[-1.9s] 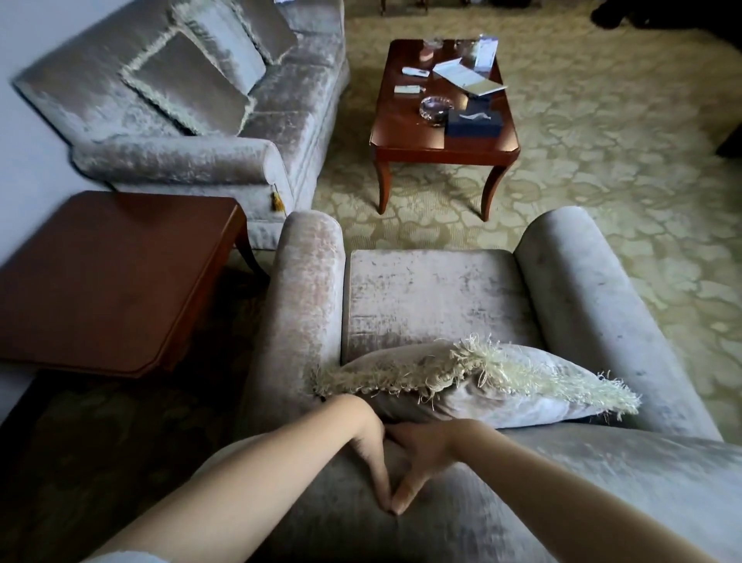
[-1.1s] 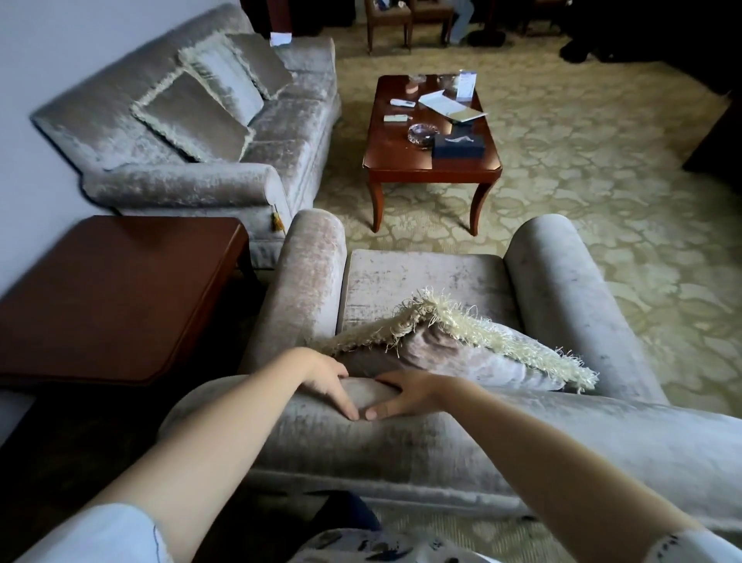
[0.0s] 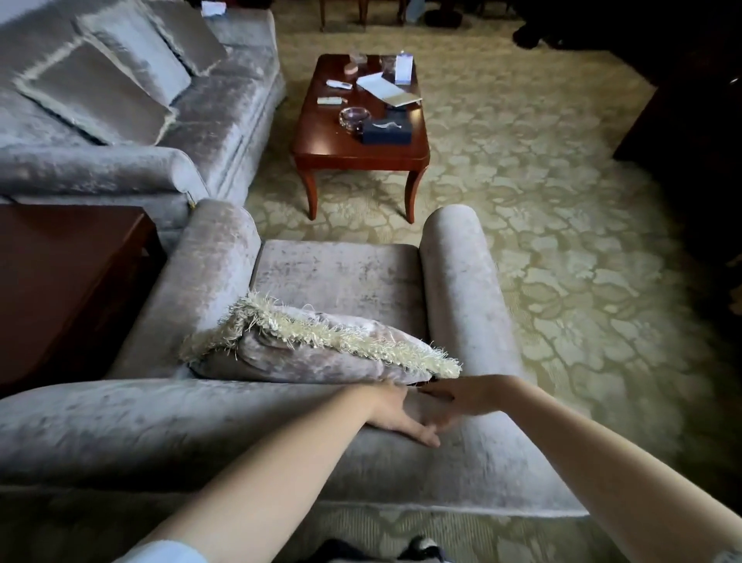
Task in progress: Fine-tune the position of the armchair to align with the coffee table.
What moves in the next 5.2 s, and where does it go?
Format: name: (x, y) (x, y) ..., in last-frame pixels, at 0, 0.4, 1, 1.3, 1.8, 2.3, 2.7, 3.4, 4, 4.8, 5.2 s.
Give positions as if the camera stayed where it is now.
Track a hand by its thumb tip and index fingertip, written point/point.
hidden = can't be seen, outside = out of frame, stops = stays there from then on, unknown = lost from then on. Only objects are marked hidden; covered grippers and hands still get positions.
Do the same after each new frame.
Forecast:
grey velvet armchair: (325, 354) (332, 359) (352, 333) (363, 325) (328, 329) (279, 327) (280, 323) (297, 315) (288, 321) (327, 318) (337, 318)
left hand: (438, 441)/(408, 385) (436, 448)/(426, 398) (468, 399)/(457, 361) (479, 385)/(460, 347) (308, 374)/(304, 366) (196, 377)/(193, 374) (184, 378)/(180, 381) (188, 367)/(185, 365) (181, 346)/(171, 345) (373, 337)/(342, 349) (391, 340)/(362, 345)
right hand: (425, 430)/(417, 386) (432, 444)/(419, 383) (465, 395)/(446, 356) (486, 385)/(479, 348) (288, 402)/(305, 367) (150, 402)/(188, 380) (139, 400)/(190, 378) (173, 376)/(197, 376) (186, 353)/(214, 350) (387, 341)/(396, 352) (404, 338)/(414, 349)

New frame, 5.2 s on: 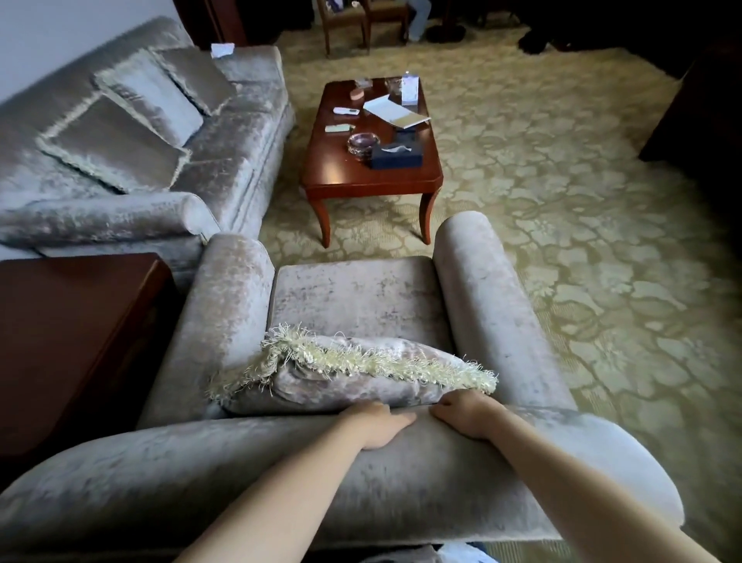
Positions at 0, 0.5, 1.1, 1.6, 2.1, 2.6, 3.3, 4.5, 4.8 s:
grey velvet armchair: (354, 383) (359, 364) (355, 395) (337, 403) (291, 432) (294, 440) (276, 476) (261, 455) (260, 484)
left hand: (415, 412)/(383, 412) (423, 402)/(397, 404) (377, 429)/(346, 402) (309, 434)/(292, 425) (258, 495)/(240, 448) (256, 495)/(237, 468) (244, 503)/(238, 465) (226, 465)/(218, 428) (218, 491)/(207, 455)
right hand: (431, 404)/(442, 414) (430, 401)/(438, 412) (386, 411)/(393, 409) (318, 425)/(338, 434) (288, 488)/(323, 456) (295, 484)/(321, 453) (293, 491)/(311, 456) (259, 458)/(294, 432) (253, 484)/(291, 466)

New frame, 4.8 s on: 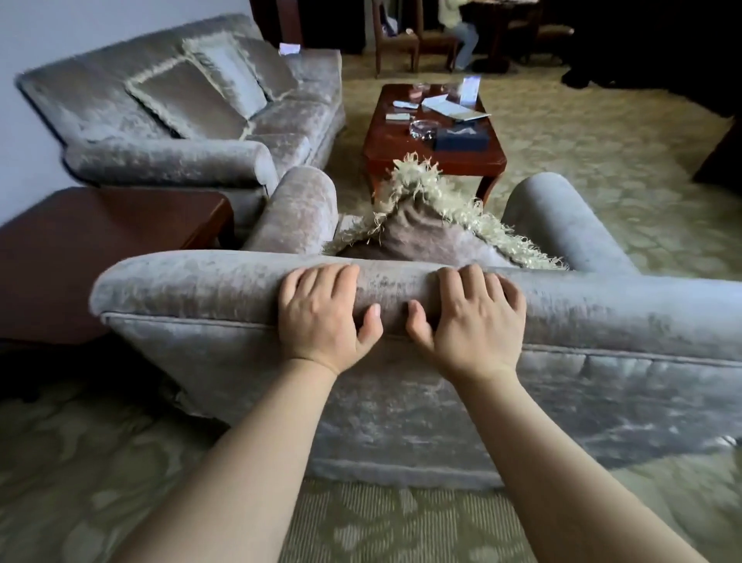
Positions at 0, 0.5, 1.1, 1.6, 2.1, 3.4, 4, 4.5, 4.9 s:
grey velvet armchair: (417, 308) (423, 306) (461, 316) (508, 302) (538, 300) (377, 284) (401, 293) (477, 290) (502, 286)
left hand: (372, 305)/(349, 280) (376, 297)/(350, 273) (478, 297)/(446, 272) (586, 304)/(536, 283) (616, 287)/(568, 274) (242, 271)/(226, 249) (230, 277)/(216, 247) (510, 293)/(485, 271) (538, 287)/(495, 279)
right hand: (416, 298)/(451, 294) (415, 297)/(448, 284) (582, 298)/(606, 297) (658, 310)/(672, 290) (671, 285)/(683, 281) (307, 263)/(335, 274) (496, 286)/(516, 270) (544, 275)/(535, 281) (653, 297)/(666, 290)

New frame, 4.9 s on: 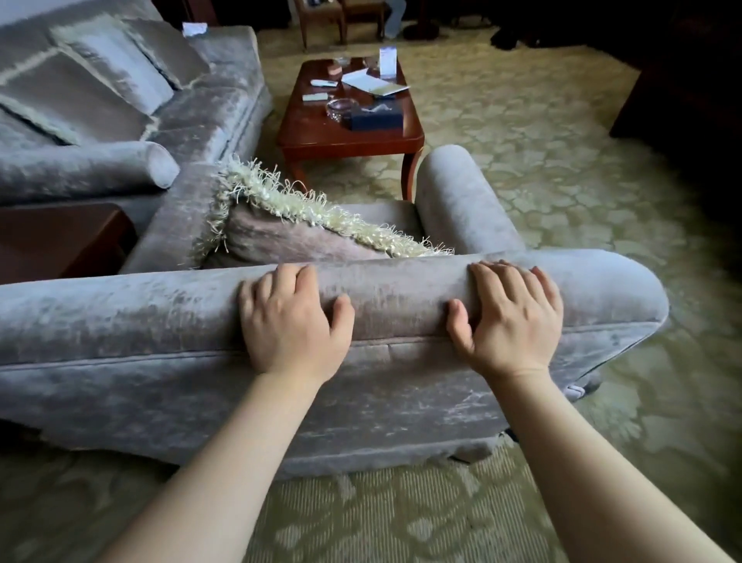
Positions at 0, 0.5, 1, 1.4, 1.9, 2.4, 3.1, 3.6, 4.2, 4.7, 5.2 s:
grey velvet armchair: (313, 296) (372, 277) (361, 287) (294, 301) (215, 288) (168, 300) (295, 272) (356, 266) (322, 281) (217, 290) (168, 269)
left hand: (338, 296)/(314, 288) (447, 284)/(421, 257) (456, 296)/(426, 270) (424, 310)/(401, 262) (42, 329)/(32, 301) (25, 313)/(23, 290) (421, 288)/(393, 272) (438, 261)/(408, 251) (218, 293)/(182, 280) (134, 281)/(140, 284) (54, 293)/(59, 276)
right hand: (456, 289)/(479, 276) (520, 269)/(531, 246) (530, 273)/(542, 254) (502, 268)/(528, 255) (56, 332)/(120, 295) (44, 308)/(100, 292) (438, 287)/(456, 256) (460, 256)/(472, 246) (467, 272)/(477, 247) (148, 281)/(184, 281) (81, 279)/(115, 281)

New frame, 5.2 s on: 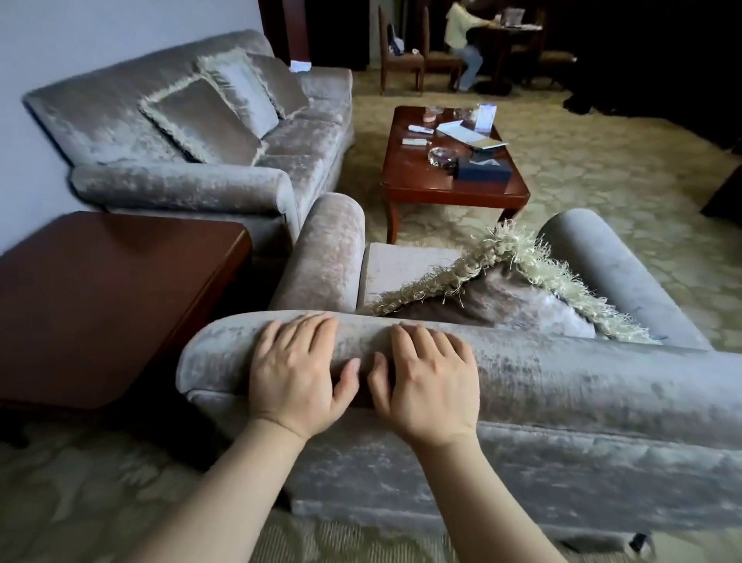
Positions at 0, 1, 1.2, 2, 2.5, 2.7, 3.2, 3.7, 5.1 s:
grey velvet armchair: (470, 354) (450, 356) (452, 351) (475, 355) (465, 351) (474, 352) (469, 351) (469, 354) (448, 351)
left hand: (347, 360)/(327, 333) outside outside (582, 387)/(504, 347) (466, 360)/(447, 355) (332, 343)/(322, 330) (329, 337)/(317, 327) (329, 346)/(316, 329) (732, 190)/(693, 185)
right hand: (381, 351)/(399, 353) outside outside outside (466, 323)/(467, 338) (344, 344)/(365, 339) (333, 339)/(348, 341) (433, 364)/(466, 353) outside

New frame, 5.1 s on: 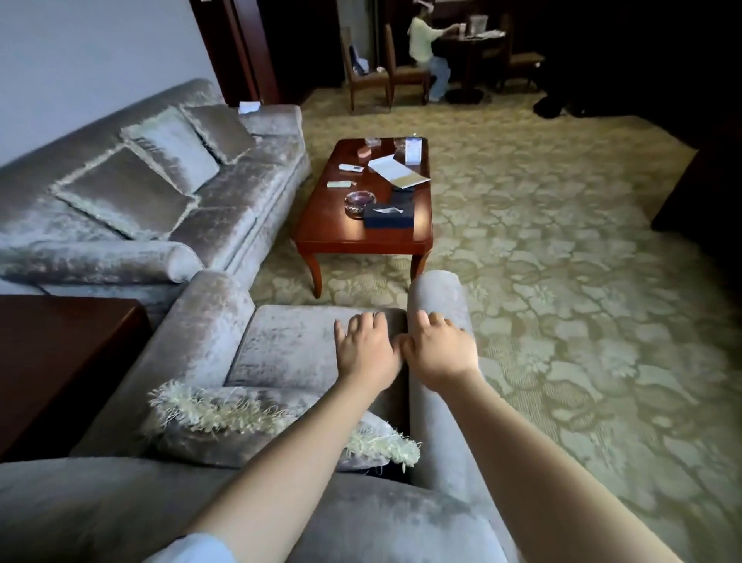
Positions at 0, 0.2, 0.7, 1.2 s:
left hand: (397, 336)/(378, 324) (452, 328)/(430, 326) (492, 295)/(467, 296) (450, 255)/(430, 259)
right hand: (402, 334)/(418, 324) (481, 317)/(491, 307) (527, 285)/(525, 272) (466, 240)/(465, 234)

